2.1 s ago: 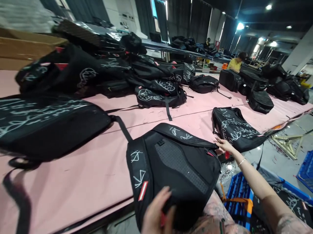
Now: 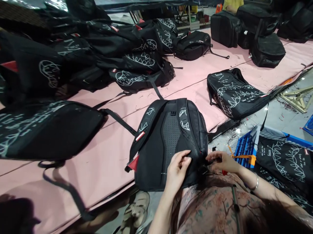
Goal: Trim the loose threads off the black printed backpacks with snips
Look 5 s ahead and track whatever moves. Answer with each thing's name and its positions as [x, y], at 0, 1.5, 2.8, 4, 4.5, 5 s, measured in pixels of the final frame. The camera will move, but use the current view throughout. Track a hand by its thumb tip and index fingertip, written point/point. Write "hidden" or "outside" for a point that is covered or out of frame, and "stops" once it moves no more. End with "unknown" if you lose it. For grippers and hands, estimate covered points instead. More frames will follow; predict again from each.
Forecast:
black printed backpack: [170, 144] [162, 151] [170, 145] stops
thread snips: [210, 161] [191, 154] [194, 178] [193, 152] [200, 144] [194, 152]
left hand: [189, 160]/[191, 155] [177, 163]/[178, 165] [185, 149]/[181, 159] [180, 149]/[180, 153] stops
right hand: [209, 168]/[206, 158] [193, 157]/[195, 152] [193, 168]/[196, 171] [196, 153]/[196, 152] [200, 146]/[199, 145] [196, 152]/[197, 151]

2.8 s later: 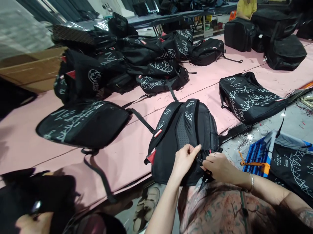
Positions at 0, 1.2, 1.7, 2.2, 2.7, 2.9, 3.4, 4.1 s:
black printed backpack: [185, 142] [183, 141] [184, 141] [184, 141] [185, 142] [184, 142] [182, 144] [178, 142]
thread snips: [205, 175] [206, 150] [212, 143] [206, 151] [227, 173] [222, 145] [205, 152] [193, 158]
left hand: [198, 147]/[194, 156] [193, 146]/[194, 150] [193, 146]/[195, 149] [195, 146]/[195, 150] [188, 145]/[191, 149] [199, 163]/[200, 155] [143, 166]/[151, 161] [186, 164]/[188, 169]
right hand: [205, 166]/[207, 169] [208, 151]/[208, 151] [212, 145]/[211, 145] [208, 150]/[209, 150] [217, 175]/[221, 174] [211, 152]/[217, 157] [199, 156]/[207, 160] [193, 160]/[192, 158]

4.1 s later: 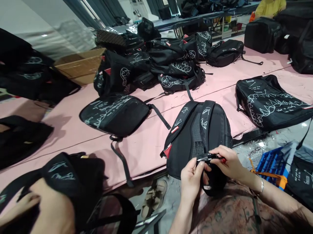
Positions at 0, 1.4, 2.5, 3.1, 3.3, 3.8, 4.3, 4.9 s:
thread snips: [211, 157] [213, 153] [228, 153] [221, 167] [221, 152] [216, 160] [226, 167] [231, 156]
left hand: [206, 162]/[206, 167] [205, 163]/[207, 160] [203, 163]/[202, 167] [201, 145]/[202, 147] [206, 144]/[207, 146] [209, 158]/[208, 154] [209, 152]/[210, 162] [218, 162]/[213, 167]
right hand: [212, 160]/[210, 157] [221, 155]/[217, 150] [224, 156]/[221, 152] [220, 164]/[213, 158] [216, 157]/[214, 154] [212, 160]/[215, 163] [218, 166]/[224, 167] [230, 157]/[226, 157]

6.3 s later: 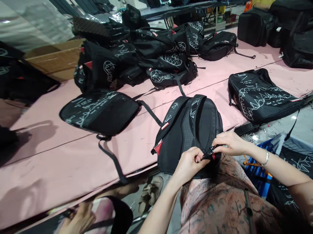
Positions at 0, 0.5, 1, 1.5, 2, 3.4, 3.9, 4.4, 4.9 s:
black printed backpack: [189, 135] [189, 135] [190, 135] [189, 135] [188, 136] [184, 142] [184, 141] [174, 112] [145, 114]
thread snips: [211, 150] [210, 150] [210, 152] [214, 145] [209, 147] [210, 158] [215, 120] [216, 119] [188, 136]
left hand: [208, 160]/[201, 162] [209, 159]/[201, 162] [200, 145]/[194, 158] [200, 148]/[195, 155] [198, 147]/[195, 154] [191, 165]/[195, 165] [156, 152]/[156, 154] [137, 131]/[139, 129] [107, 126]/[74, 105]
right hand: [213, 151]/[214, 149] [213, 150]/[214, 149] [206, 157]/[206, 153] [210, 149]/[209, 143] [215, 149]/[213, 147] [200, 158]/[204, 159] [214, 118]/[212, 120] [209, 120]/[210, 104] [192, 138]/[181, 129]

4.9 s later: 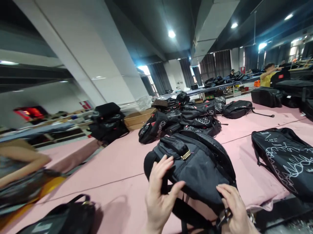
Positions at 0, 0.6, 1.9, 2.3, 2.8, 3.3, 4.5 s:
black printed backpack: [196, 170] [195, 174] [192, 175] [193, 180] [191, 185] [190, 184] [201, 169]
thread snips: [224, 197] [205, 172] [230, 133] [208, 157] [200, 160] [196, 161] [219, 175]
left hand: [180, 179]/[173, 164] [181, 163]/[182, 168] [206, 198]/[208, 183] [181, 173]/[181, 161] [179, 162]/[181, 158] [176, 163]/[177, 168] [199, 180]/[202, 184]
right hand: [226, 201]/[218, 188] [209, 177]/[209, 173] [225, 136]/[224, 132] [204, 162]/[203, 155] [201, 163]/[202, 161] [194, 167]/[195, 163] [227, 179]/[222, 174]

